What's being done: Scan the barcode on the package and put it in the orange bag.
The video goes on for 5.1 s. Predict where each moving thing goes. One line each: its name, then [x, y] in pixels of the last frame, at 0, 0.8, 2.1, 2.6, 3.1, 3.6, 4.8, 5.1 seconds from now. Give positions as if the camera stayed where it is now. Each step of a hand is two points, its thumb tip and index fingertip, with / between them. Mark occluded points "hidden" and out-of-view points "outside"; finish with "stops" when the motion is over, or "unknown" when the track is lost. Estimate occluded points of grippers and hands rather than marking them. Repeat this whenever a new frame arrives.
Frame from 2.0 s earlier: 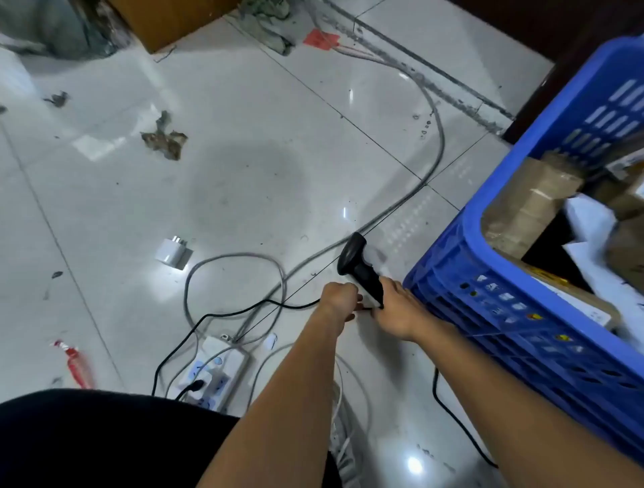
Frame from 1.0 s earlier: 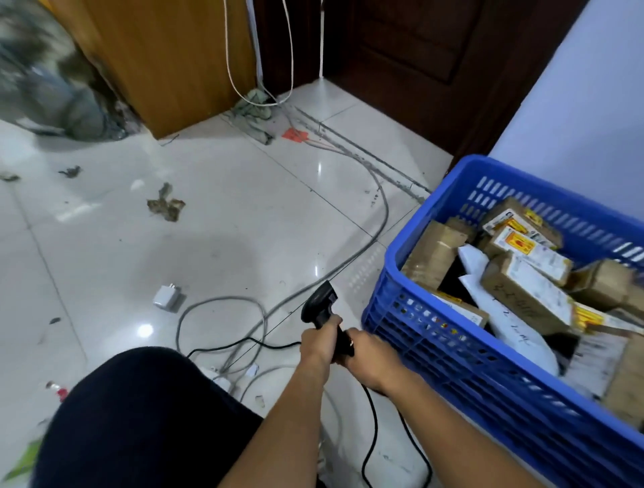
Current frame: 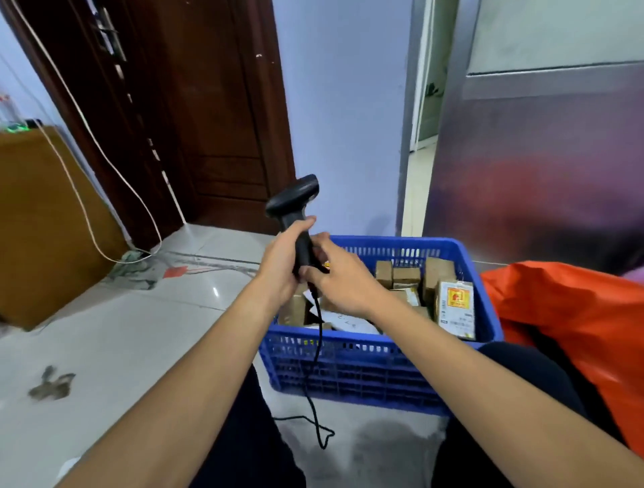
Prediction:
black corded barcode scanner: [298, 221] [355, 237] [354, 252] [354, 248] [335, 248] [358, 260] stops
cardboard box with white label and handwriting: [396, 300] [396, 300] [398, 320] [390, 301] [393, 263] [408, 256] [445, 238] [444, 238]
left hand: [315, 223]/[320, 226] [364, 243]/[362, 246] [364, 255]/[361, 257] [363, 256]/[364, 253] [354, 252]/[351, 251] [383, 257]/[379, 262] [380, 256]/[375, 265] [383, 258]/[375, 270]
right hand: [301, 269]/[303, 242] [418, 273]/[416, 280] [385, 304]/[390, 288] [382, 283]/[403, 265] [412, 231]/[422, 232] [431, 225]/[428, 232] [435, 244]/[461, 236] [434, 245]/[460, 238]

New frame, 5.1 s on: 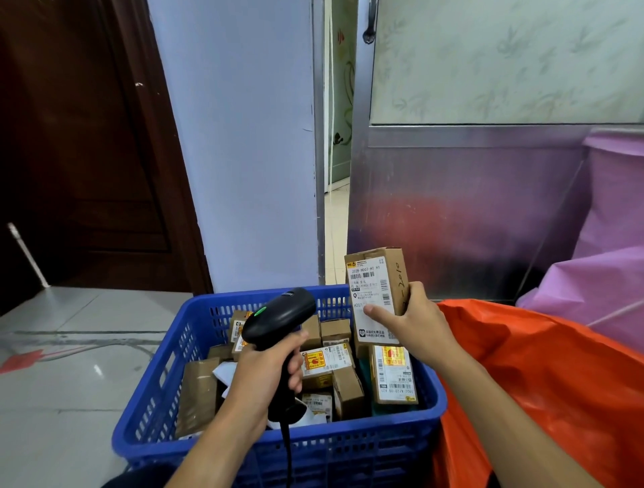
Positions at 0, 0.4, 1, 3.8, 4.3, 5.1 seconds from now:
black corded barcode scanner: [279, 338] [280, 341] [281, 341] hidden [324, 316] [301, 313]
cardboard box with white label and handwriting: [376, 296] [376, 296] [377, 296] hidden [458, 417] [458, 417]

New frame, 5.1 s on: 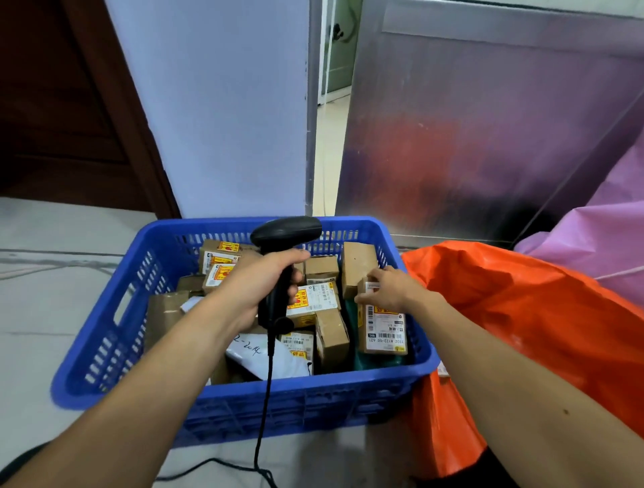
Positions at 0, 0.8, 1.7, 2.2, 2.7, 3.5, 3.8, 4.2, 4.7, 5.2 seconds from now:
black corded barcode scanner: [281, 257] [261, 266] [224, 308] [239, 303] [240, 304] [238, 305] [244, 309] [289, 324] [362, 336] [363, 350]
cardboard box with two yellow fragile stickers: [382, 319] [391, 331] [373, 229] [378, 214] [377, 220] [372, 224] [392, 228] [512, 238] [474, 338] [459, 397]
left hand: [309, 252]/[308, 259] [296, 260]/[296, 268] [265, 295]/[274, 301] [285, 300]/[284, 316] [282, 307]/[282, 314] [279, 306]/[278, 307] [286, 309]/[283, 316] [341, 341]/[320, 328] [397, 342]/[386, 347] [397, 360]/[382, 364]
right hand: [356, 296]/[370, 276] [371, 321]/[383, 295] [385, 259]/[395, 244] [383, 251]/[397, 231] [384, 257]/[399, 237] [381, 259]/[396, 239] [400, 265]/[417, 247] [499, 260]/[512, 258] [477, 350]/[482, 358] [479, 390]/[467, 410]

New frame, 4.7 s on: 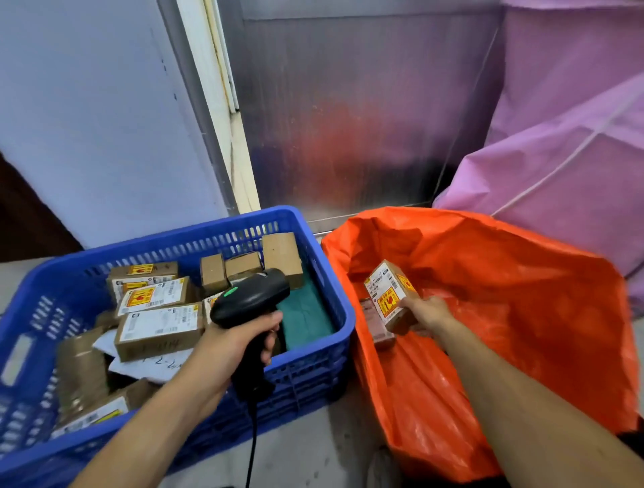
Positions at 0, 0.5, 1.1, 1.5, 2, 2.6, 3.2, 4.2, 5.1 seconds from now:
black corded barcode scanner: [250, 320] [265, 334] [266, 334] [255, 327] [145, 294] [94, 280] [106, 277] [139, 272] [150, 346]
cardboard box with two yellow fragile stickers: [391, 296] [398, 353] [377, 338] [380, 341] [380, 353] stops
flat cardboard box with fragile sticker on label: [258, 331] [258, 331] [258, 331] [258, 331] [258, 331] [258, 331] [252, 330] [258, 264] [254, 271]
left hand: [284, 317]/[279, 325] [299, 335]/[290, 343] [292, 332]/[291, 341] [283, 320]/[284, 329] [185, 293]/[186, 294] [123, 284]/[128, 283] [132, 283]/[139, 281] [165, 264]/[173, 267] [199, 338]/[212, 318]
right hand: [398, 306]/[405, 312] [413, 342]/[409, 364] [386, 349]/[380, 350] [397, 329]/[390, 337] [365, 269]/[363, 280] [273, 319]/[277, 315] [242, 336]/[266, 312] [291, 237]/[290, 234] [296, 199]/[292, 205]

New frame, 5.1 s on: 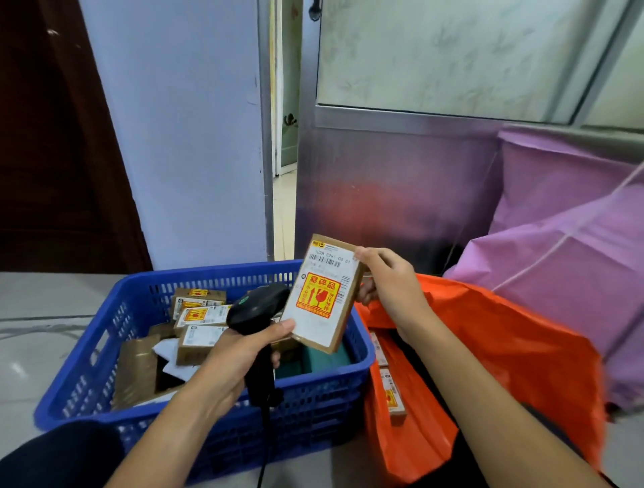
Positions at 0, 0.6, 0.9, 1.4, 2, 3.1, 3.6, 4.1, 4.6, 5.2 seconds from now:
black corded barcode scanner: [259, 327] [242, 331] [244, 329] [232, 322] [229, 327] [233, 330] [239, 333] [297, 349] [316, 356] [326, 355]
flat cardboard box with fragile sticker on label: [324, 292] [301, 285] [304, 282] [328, 287] [332, 288] [331, 288] [374, 294] [414, 352] [417, 433] [407, 446]
left hand: [293, 325]/[293, 319] [278, 321]/[279, 317] [279, 314]/[277, 312] [264, 316]/[262, 322] [264, 322]/[259, 325] [271, 328]/[261, 328] [274, 327]/[269, 335] [325, 343]/[326, 360] [347, 349]/[339, 368] [355, 353]/[346, 369]
right hand: [361, 250]/[355, 253] [297, 292]/[301, 282] [296, 302]/[299, 284] [317, 307]/[334, 285] [321, 307]/[342, 291] [320, 307]/[341, 290] [365, 310]/[394, 299] [411, 353]/[429, 359] [424, 424]/[425, 440] [423, 459]/[417, 473]

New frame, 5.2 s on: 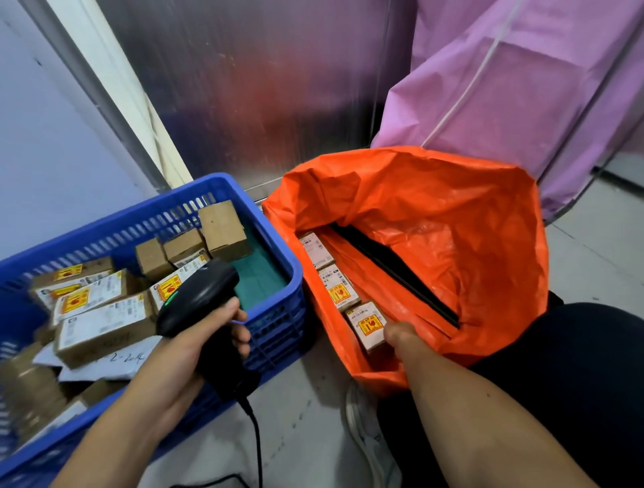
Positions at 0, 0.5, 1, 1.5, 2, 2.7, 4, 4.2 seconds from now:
black corded barcode scanner: [205, 320] [205, 325] [199, 316] [125, 294] outside outside outside outside
brown cardboard box with yellow side sticker: [222, 229] [222, 229] [222, 229] [222, 229] [222, 229] [217, 230] [234, 240] [233, 247]
left hand: [242, 304]/[248, 319] [246, 305]/[251, 323] [233, 301]/[241, 315] [166, 289]/[169, 295] outside outside outside/[1, 288] outside/[4, 295]
right hand: [385, 332]/[382, 344] [372, 329]/[374, 340] [355, 298]/[363, 308] [287, 248]/[288, 247] [211, 243]/[222, 240] [206, 255]/[212, 230] [211, 277]/[231, 261] [216, 258]/[236, 228]

